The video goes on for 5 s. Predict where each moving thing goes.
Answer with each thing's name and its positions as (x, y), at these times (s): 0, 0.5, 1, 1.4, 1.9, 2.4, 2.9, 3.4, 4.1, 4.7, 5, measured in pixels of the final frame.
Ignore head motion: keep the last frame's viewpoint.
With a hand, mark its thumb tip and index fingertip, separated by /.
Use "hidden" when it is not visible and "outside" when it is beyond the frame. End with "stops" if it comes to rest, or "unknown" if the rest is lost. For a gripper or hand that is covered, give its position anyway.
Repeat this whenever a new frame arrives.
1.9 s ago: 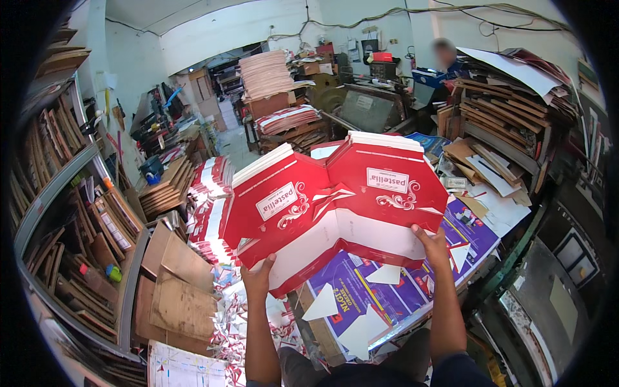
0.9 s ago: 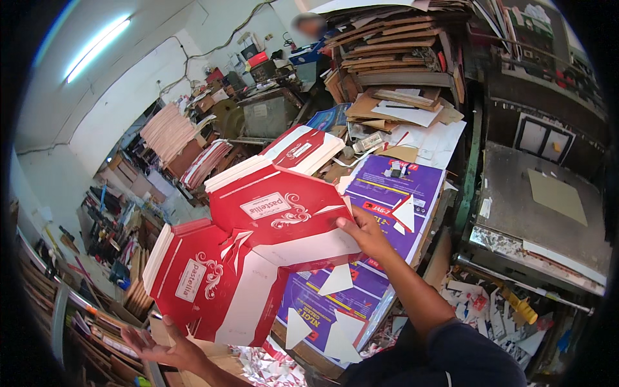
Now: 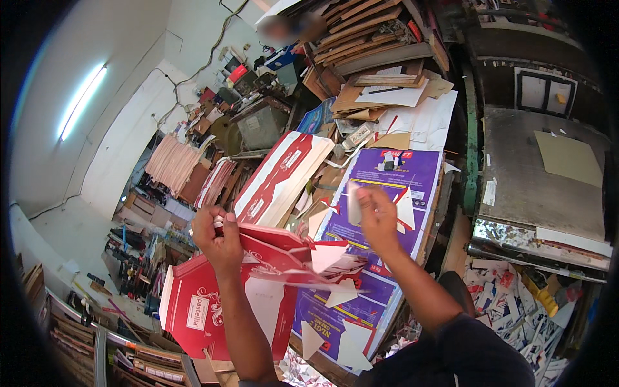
stack of red and white die-cut carton sheets: (247, 276) (251, 276) (251, 279) (249, 276) (240, 279) (248, 277) (281, 313) (326, 317) (333, 310) (316, 317) (320, 317)
left hand: (229, 214)/(225, 219) (227, 198)/(224, 208) (230, 197)/(226, 205) (240, 194)/(232, 203) (230, 291)/(184, 290) (227, 331)/(227, 331) (229, 345)/(230, 341) (270, 334)/(256, 337) (294, 280)/(298, 280) (273, 288)/(283, 288) (280, 279)/(285, 282)
right hand: (360, 194)/(354, 198) (324, 300)/(320, 274) (348, 236)/(351, 233) (311, 246)/(318, 231) (307, 238)/(315, 217) (313, 230)/(319, 211) (337, 220)/(350, 211) (363, 236)/(377, 218) (301, 278)/(309, 275) (285, 273)/(300, 272) (285, 276)/(297, 275)

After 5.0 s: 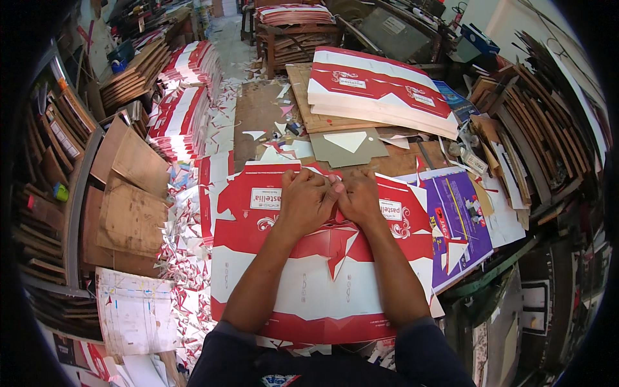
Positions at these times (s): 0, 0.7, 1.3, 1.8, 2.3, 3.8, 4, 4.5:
left hand: (338, 185)/(331, 188) (335, 184)/(329, 190) (323, 181)/(318, 193) (331, 177)/(323, 183) (342, 189)/(331, 188) (345, 230)/(326, 229) (359, 259)/(347, 254) (246, 209)/(234, 184)
right hand: (333, 181)/(336, 189) (327, 189)/(329, 189) (321, 187)/(323, 189) (330, 184)/(337, 189) (332, 178)/(339, 193) (351, 176)/(353, 191) (342, 175)/(345, 189) (342, 174)/(345, 189)

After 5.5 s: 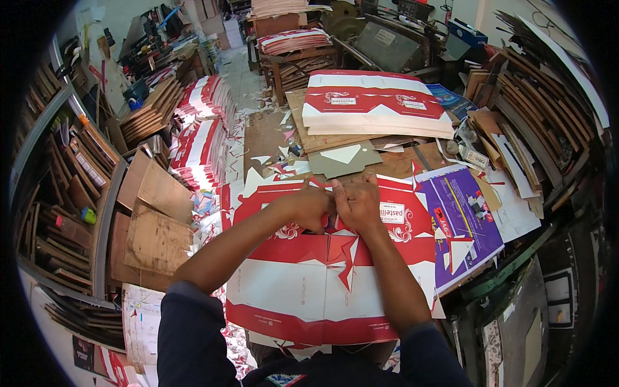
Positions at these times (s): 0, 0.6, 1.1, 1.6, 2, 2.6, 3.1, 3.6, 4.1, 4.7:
left hand: (321, 236)/(327, 221) (321, 231)/(332, 211) (330, 226)/(327, 202) (318, 257)/(311, 235) (323, 270)/(317, 251) (318, 266)/(316, 250) (319, 260)/(313, 236) (317, 265)/(316, 261) (329, 258)/(329, 251) (337, 252)/(339, 242)
right hand: (334, 185)/(340, 200) (333, 185)/(338, 200) (331, 187)/(338, 199) (343, 177)/(341, 192) (350, 245)/(345, 223) (354, 265)/(347, 252) (345, 240)/(348, 235) (358, 265)/(351, 257) (358, 254)/(355, 248) (361, 248)/(361, 244)

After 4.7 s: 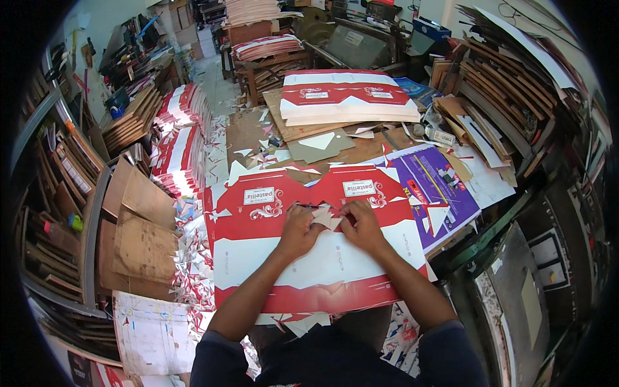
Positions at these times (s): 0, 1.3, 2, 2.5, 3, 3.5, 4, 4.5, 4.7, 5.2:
stack of red and white die-cut carton sheets: (317, 242) (308, 242) (307, 240) (306, 240) (304, 239) (307, 240) (310, 238) (317, 230) (321, 229) (329, 229)
thin red and white cardboard offcut strip: hidden hidden (321, 288) (270, 330) (166, 288) hidden hidden hidden hidden hidden
left hand: (321, 225)/(322, 214) (237, 282)/(211, 262) (311, 311)/(304, 282) (307, 315)/(294, 275) (181, 275)/(180, 274) (234, 270)/(223, 259) (232, 269)/(226, 265) (244, 268)/(222, 257) (252, 269)/(229, 248) (283, 261)/(270, 232)
right hand: (344, 218)/(343, 215) (406, 261)/(418, 247) (336, 295)/(344, 286) (294, 325)/(298, 318) (320, 277)/(323, 263) (409, 253)/(422, 243) (416, 247)/(427, 241) (407, 246)/(411, 228) outside (357, 277)/(357, 229)

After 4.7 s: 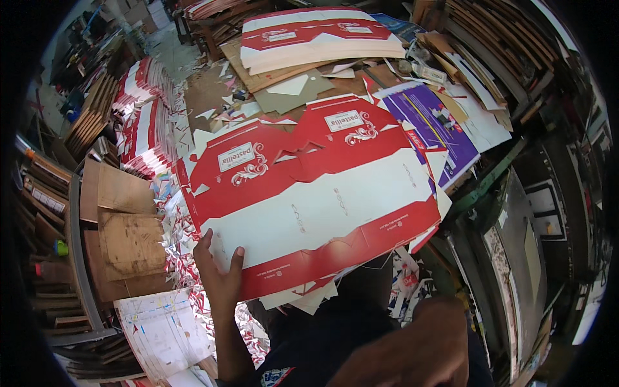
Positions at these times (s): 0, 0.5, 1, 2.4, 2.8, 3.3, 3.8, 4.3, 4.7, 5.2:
stack of red and white die-cut carton sheets: (309, 193) (318, 195) (317, 188) (318, 187) (317, 187) (324, 189) (291, 204) (277, 204) (286, 203) (270, 213)
bundle of red and white single carton blanks: hidden hidden hidden hidden hidden hidden (383, 172) (248, 171) (387, 169) (361, 157)
left hand: (239, 251)/(208, 232) (271, 240)/(250, 209) (327, 171)/(311, 146) (296, 163)/(296, 148) (319, 201)/(299, 164) unknown
right hand: outside (367, 259)/(360, 198) (405, 134)/(410, 133) (416, 172)/(431, 173) (415, 173)/(429, 176) (415, 173)/(426, 172) (423, 149)/(423, 151) (272, 230)/(287, 214) (427, 137)/(428, 136) (425, 153)/(423, 149)

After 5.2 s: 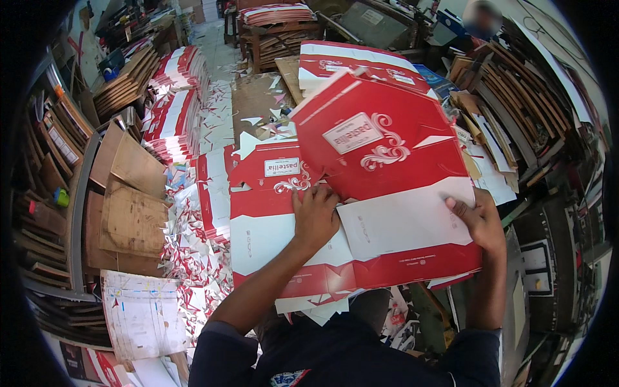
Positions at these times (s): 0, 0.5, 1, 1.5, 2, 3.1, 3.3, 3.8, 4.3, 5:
stack of red and white die-cut carton sheets: (290, 227) (292, 220) (291, 220) (291, 220) (291, 220) (338, 214) (350, 213) (382, 234) stops
bundle of red and white single carton blanks: (399, 193) (396, 205) (393, 205) (397, 208) (392, 211) (503, 196) (550, 207) (456, 150) (411, 153) (400, 119)
left hand: (336, 211)/(334, 197) (340, 211)/(340, 202) (348, 207)/(337, 211) (359, 201)/(348, 208) (326, 187)/(318, 172) (346, 215)/(336, 197) (346, 219)/(334, 199) (352, 193)/(341, 174) (351, 181)/(337, 163) (320, 179)/(278, 152)
right hand: (450, 200)/(447, 197) (437, 199)/(432, 199) (435, 200)/(431, 199) (434, 208)/(431, 208) (429, 210)/(425, 209) (529, 245)/(532, 239) (562, 259)/(561, 249) (503, 168)/(498, 156) (441, 197)/(444, 183) (450, 174)/(454, 149)

